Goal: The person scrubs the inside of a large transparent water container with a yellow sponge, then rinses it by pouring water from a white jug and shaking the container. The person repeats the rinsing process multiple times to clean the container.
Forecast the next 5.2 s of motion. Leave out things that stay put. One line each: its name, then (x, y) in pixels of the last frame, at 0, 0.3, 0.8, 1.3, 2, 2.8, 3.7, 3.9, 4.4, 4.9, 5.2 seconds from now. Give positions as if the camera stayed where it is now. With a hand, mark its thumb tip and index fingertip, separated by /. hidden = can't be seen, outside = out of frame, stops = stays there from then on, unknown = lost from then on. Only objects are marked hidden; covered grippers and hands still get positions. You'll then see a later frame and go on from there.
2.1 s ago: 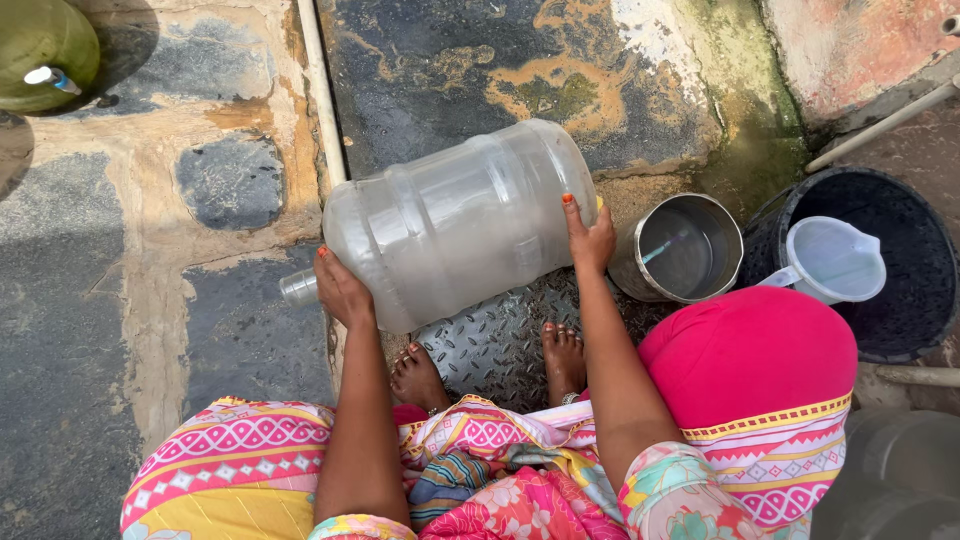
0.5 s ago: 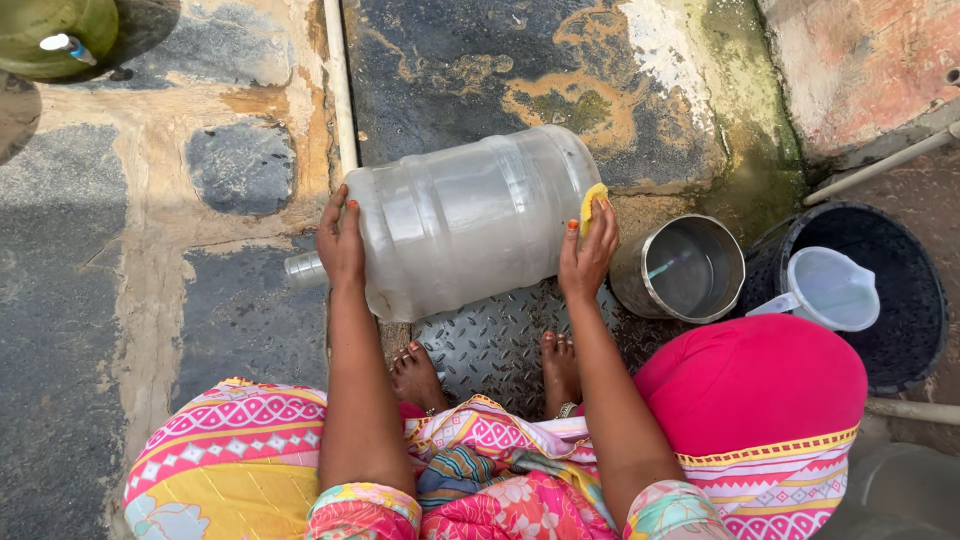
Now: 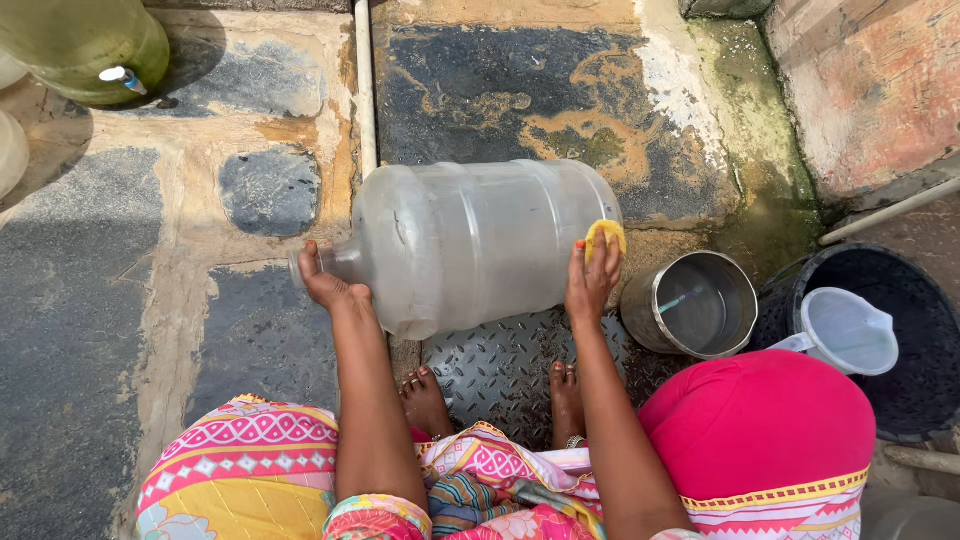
large clear plastic water container: (477, 245) (449, 216) (474, 256) (451, 203) (471, 250) (501, 258) (503, 201) (475, 254) (533, 169) (490, 227) (506, 204)
yellow sponge: (605, 239) (476, 249) (446, 140) (587, 306) (615, 398) stops
left hand: (312, 248)/(317, 245) (351, 184)/(328, 173) (444, 216)/(415, 188) (374, 164)/(328, 149) (295, 232)/(273, 175) (353, 196)/(337, 157) (74, 379)/(112, 289) (314, 185)/(307, 167) (79, 388)/(69, 284) (194, 209)/(191, 162) (197, 228)/(237, 183)
right hand: (577, 242)/(602, 226) (462, 333)/(469, 263) (440, 164)/(433, 147) (582, 304)/(586, 292) (630, 266)/(605, 254) (644, 250)/(614, 252) (760, 243)/(725, 221) (618, 267)/(602, 267) outside/(913, 100) (703, 204)/(681, 195) (818, 235)/(789, 177)

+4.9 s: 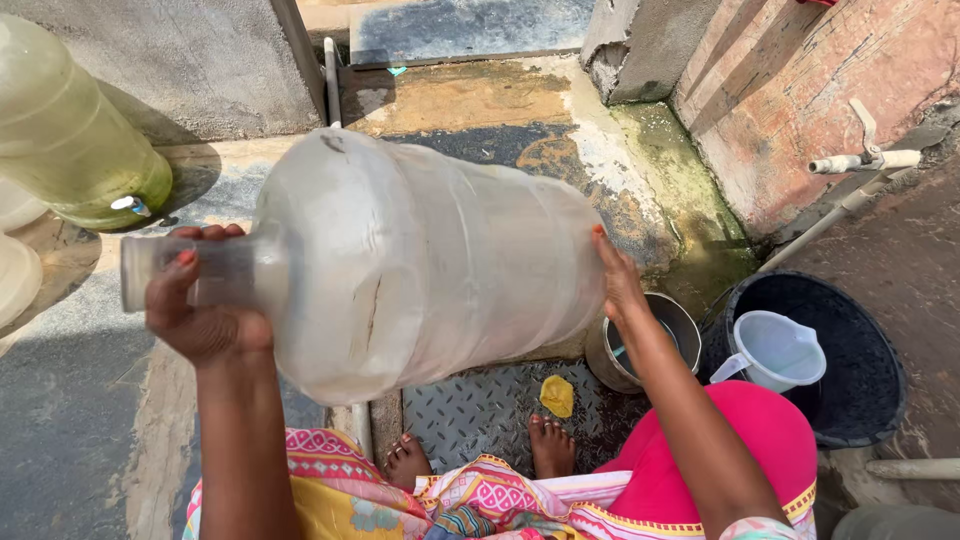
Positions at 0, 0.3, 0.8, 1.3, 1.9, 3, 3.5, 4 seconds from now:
large clear plastic water container: (423, 262) (424, 238) (413, 223) (447, 293) (465, 181) (492, 151) (489, 264) (516, 157)
left hand: (193, 254)/(192, 225) (195, 265)/(223, 234) (125, 355)/(128, 317) (196, 227)/(258, 217) (244, 268)/(264, 265) (138, 199)/(177, 200) (290, 239)/(288, 267) (192, 207)/(212, 211)
right hand: (597, 231)/(591, 231) (670, 236)/(655, 202) (731, 226)/(689, 194) (581, 258)/(584, 276) (743, 218)/(682, 153) (742, 181)/(703, 150) (613, 200)/(640, 234) (732, 204)/(703, 173)

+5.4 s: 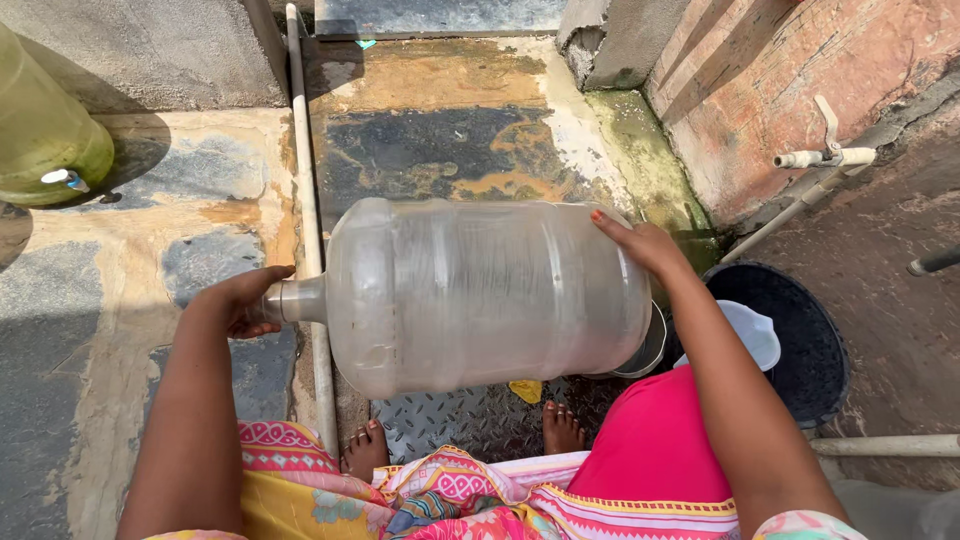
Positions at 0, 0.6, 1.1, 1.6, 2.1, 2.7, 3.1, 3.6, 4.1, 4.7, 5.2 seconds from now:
large clear plastic water container: (480, 295) (522, 157) (456, 301) (478, 156) (465, 311) (498, 155) (466, 288) (488, 159) (471, 296) (466, 166) (487, 313)
left hand: (292, 264)/(282, 310) (146, 182)/(171, 180) (263, 239)/(258, 287) (157, 186)/(153, 191) (274, 267)/(267, 302) (118, 183)/(130, 192) (261, 240)/(256, 287) (109, 186)/(126, 176) (277, 265)/(274, 309) (119, 185)/(138, 193) (296, 256)/(287, 303)
right hand: (596, 210)/(631, 233) (739, 198)/(700, 160) (579, 238)/(590, 265) (675, 194)/(643, 168) (577, 231)/(587, 253) (714, 177)/(673, 144) (581, 226)/(607, 248) (727, 188)/(696, 141) (589, 227)/(620, 247) (682, 197)/(634, 175) (593, 237)/(596, 248)

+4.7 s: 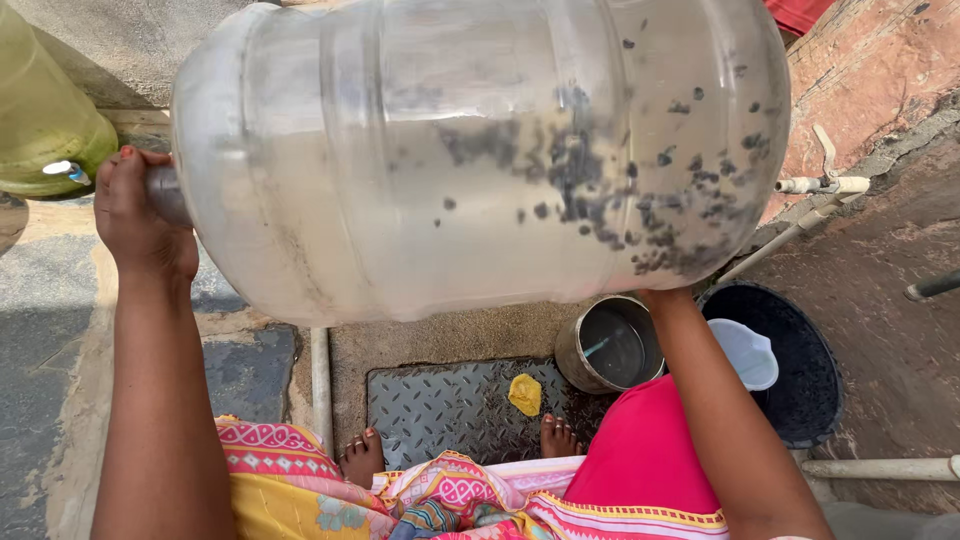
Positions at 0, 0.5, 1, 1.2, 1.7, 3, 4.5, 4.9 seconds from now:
large clear plastic water container: (480, 154) (489, 305) (518, 132) (498, 130) (453, 255) (505, 92) (466, 144) (462, 255)
left hand: (134, 156)/(152, 165) (301, 239)/(290, 287) (143, 149)/(169, 141) (155, 156)/(171, 147) (227, 212)/(228, 218) (141, 170)/(137, 157) (140, 148)/(182, 172) (245, 211)/(242, 223)
right hand: (688, 196)/(642, 173) (597, 234)/(598, 246) (716, 174)/(667, 142) (711, 182)/(664, 152) (593, 210)/(590, 222) (779, 179)/(729, 126) (707, 179)/(670, 154) (599, 219)/(604, 237)

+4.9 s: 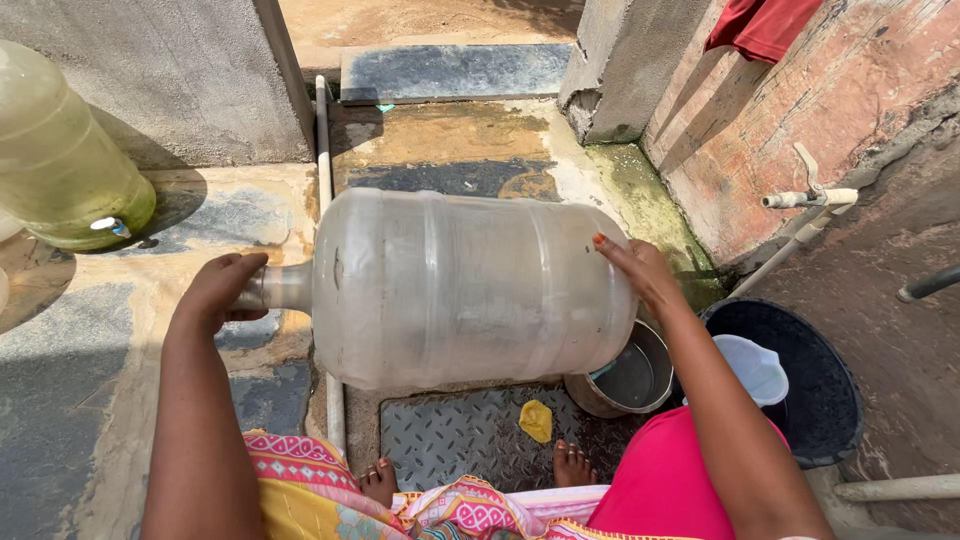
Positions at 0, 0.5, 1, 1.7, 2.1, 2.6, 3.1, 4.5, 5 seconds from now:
large clear plastic water container: (468, 288) (515, 172) (470, 320) (462, 176) (470, 317) (487, 181) (469, 326) (491, 149) (488, 277)
left hand: (265, 256)/(263, 267) (190, 208)/(197, 211) (279, 266)/(273, 297) (189, 206)/(207, 221) (284, 274)/(275, 306) (186, 210)/(186, 219) (291, 280)/(280, 315) (207, 211)/(219, 188) (286, 244)/(291, 275)
right hand: (597, 247)/(607, 263) (710, 212)/(675, 181) (592, 260)/(610, 289) (704, 219)/(663, 194) (586, 255)/(599, 277) (706, 213)/(665, 183) (589, 258)/(604, 278) (725, 216)/(699, 173) (622, 234)/(632, 253)

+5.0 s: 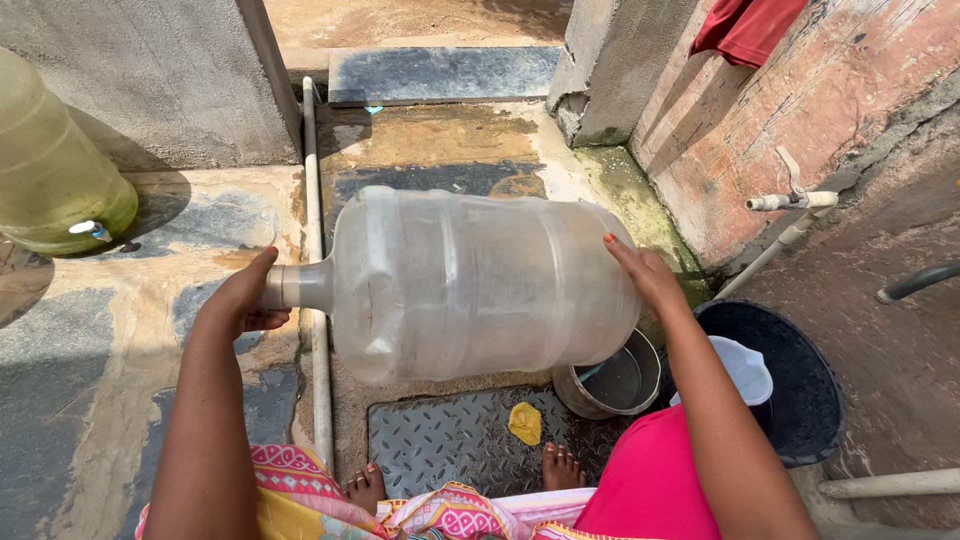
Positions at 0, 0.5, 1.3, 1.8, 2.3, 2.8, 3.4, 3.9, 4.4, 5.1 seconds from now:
large clear plastic water container: (477, 285) (497, 142) (471, 284) (483, 185) (473, 315) (509, 181) (465, 268) (492, 190) (473, 286) (494, 181)
left hand: (272, 253)/(277, 284) (177, 227)/(176, 208) (266, 258)/(266, 281) (162, 222)/(163, 225) (284, 280)/(282, 310) (193, 222)/(197, 225) (249, 245)/(248, 254) (178, 217)/(185, 224) (280, 258)/(273, 276) (204, 216)/(208, 214)
right hand: (611, 241)/(621, 259) (761, 211)/(702, 169) (603, 238)/(620, 243) (701, 229)/(673, 198) (590, 253)/(601, 270) (690, 229)/(674, 204) (618, 236)/(625, 258) (718, 221)/(682, 190) (604, 240)/(609, 252) (715, 221)/(658, 193)

